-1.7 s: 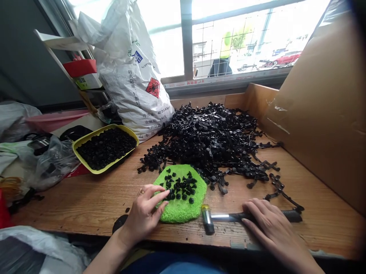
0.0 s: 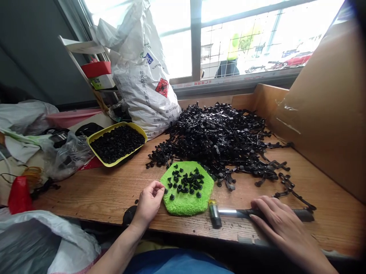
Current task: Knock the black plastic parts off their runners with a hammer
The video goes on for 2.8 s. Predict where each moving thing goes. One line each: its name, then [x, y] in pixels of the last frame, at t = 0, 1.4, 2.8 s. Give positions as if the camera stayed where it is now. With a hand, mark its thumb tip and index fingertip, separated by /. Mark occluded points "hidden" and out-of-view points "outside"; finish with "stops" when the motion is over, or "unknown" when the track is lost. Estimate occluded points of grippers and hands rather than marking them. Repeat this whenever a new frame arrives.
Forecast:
left hand: [166, 187]/[166, 189] [170, 180]/[169, 184] [182, 160]/[180, 161]
right hand: [253, 218]/[251, 207] [252, 216]/[252, 207] [255, 218]/[258, 213]

